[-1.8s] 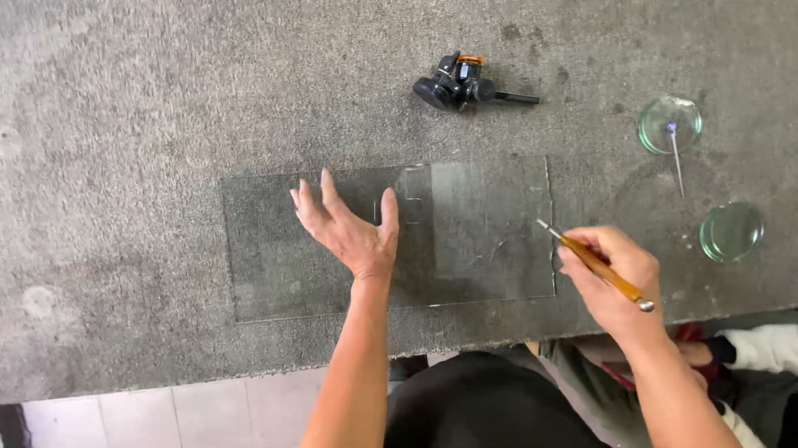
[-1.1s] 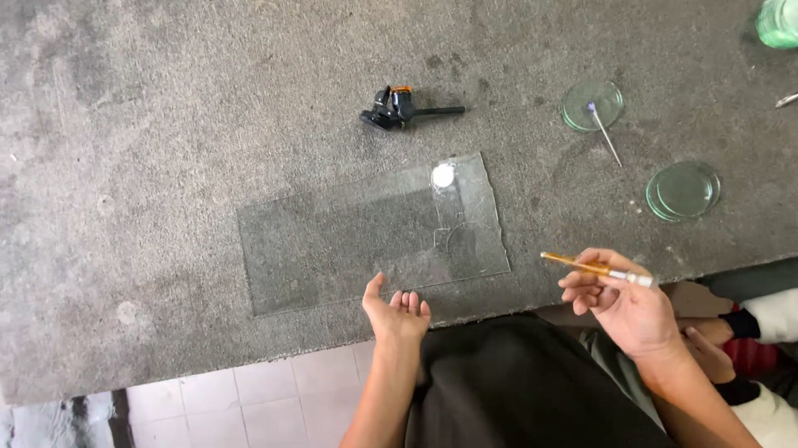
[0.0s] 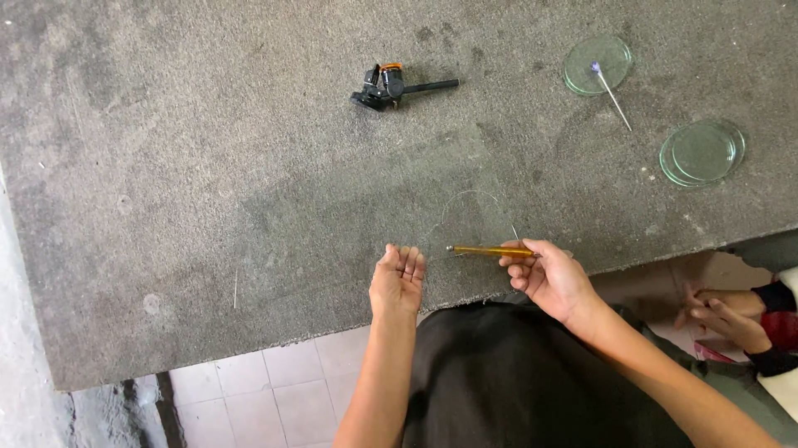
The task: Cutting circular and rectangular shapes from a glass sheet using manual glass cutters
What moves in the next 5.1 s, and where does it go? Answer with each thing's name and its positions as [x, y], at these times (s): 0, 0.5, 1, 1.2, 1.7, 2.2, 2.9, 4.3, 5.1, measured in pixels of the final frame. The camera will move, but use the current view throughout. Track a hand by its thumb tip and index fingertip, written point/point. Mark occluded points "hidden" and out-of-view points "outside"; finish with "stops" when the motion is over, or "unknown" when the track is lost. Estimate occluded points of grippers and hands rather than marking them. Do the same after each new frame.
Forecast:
large rectangular glass sheet: [374, 224] [375, 225] [375, 218] [376, 217] [376, 224] [381, 233] [379, 224] [238, 292] [291, 229]
amber-handled glass cutter: [505, 251] [503, 246] [493, 213] [489, 210] [483, 181] [469, 161] [517, 216] [458, 245] [565, 277]
left hand: [390, 247]/[397, 249] [389, 248]/[395, 251] [384, 260]/[393, 263] [386, 261]/[395, 264] [385, 269]/[393, 273] [389, 277]/[396, 280] [389, 261]/[396, 263] [273, 292]/[286, 289] [447, 244]/[445, 241]
right hand: [526, 241]/[505, 245] [526, 236]/[504, 240] [518, 203]/[494, 207] [515, 199]/[491, 204] [510, 170]/[488, 177] [496, 149]/[475, 158] [483, 173]/[469, 187] [453, 207]/[441, 202] [553, 281]/[558, 246]

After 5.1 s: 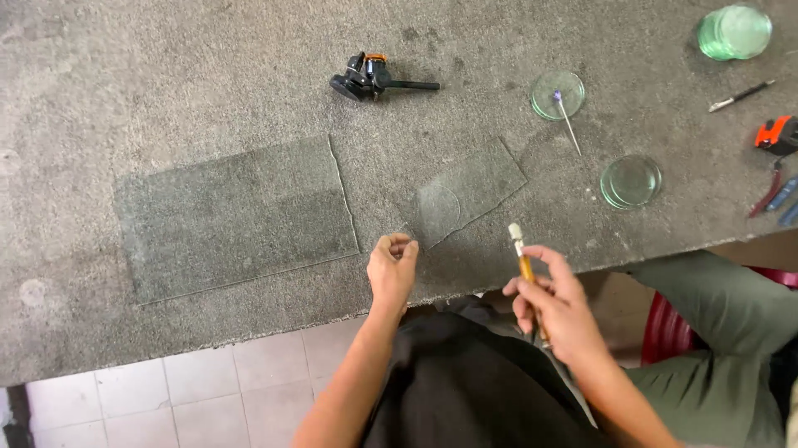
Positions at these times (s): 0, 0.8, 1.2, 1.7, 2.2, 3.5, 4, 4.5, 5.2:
amber-handled glass cutter: [529, 281] [541, 210] [519, 210] [512, 213] [507, 225] [533, 241] [502, 232] [517, 243] [534, 163]
small glass piece with scored circle: [436, 209] [439, 201] [437, 208] [440, 205] [440, 207] [435, 203] [431, 206] [414, 230] [411, 255]
left hand: [413, 244]/[410, 241] [420, 231]/[409, 230] [422, 229]/[414, 228] [423, 228]/[415, 227] [421, 227]/[414, 227] [428, 210]/[425, 213] [425, 211]/[423, 215] [413, 240]/[411, 237] [396, 266]/[396, 268]
right hand: [519, 284]/[523, 251] [514, 208]/[507, 204] [493, 213]/[489, 205] [484, 202]/[488, 205] [481, 214]/[492, 219] [529, 247]/[516, 252] [504, 231]/[496, 234] [516, 250]/[514, 252] [682, 141]/[692, 129]

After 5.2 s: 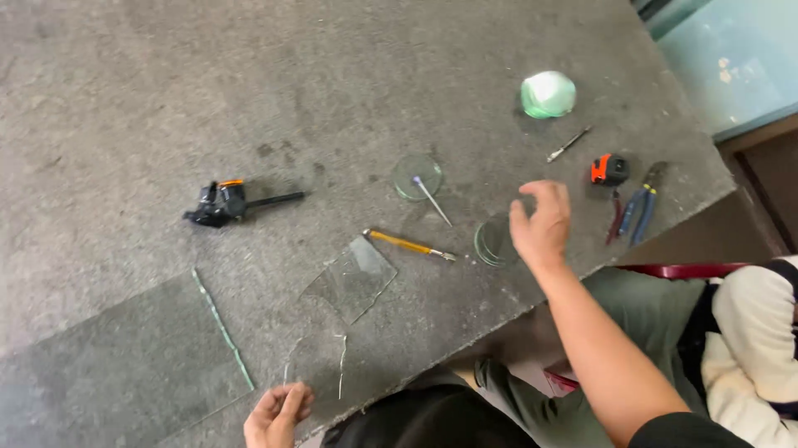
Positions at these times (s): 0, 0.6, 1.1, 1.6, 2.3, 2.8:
blue-handled pliers: [642, 203] [604, 274] [565, 345] outside outside outside
small glass piece with scored circle: [315, 367] [325, 374] [320, 390] [305, 401] [313, 397] [315, 392]
left hand: [300, 386]/[302, 387] [325, 378]/[317, 377] [300, 410]/[293, 408] [294, 411]/[268, 416] [302, 416]/[268, 408] [307, 404]/[269, 397]

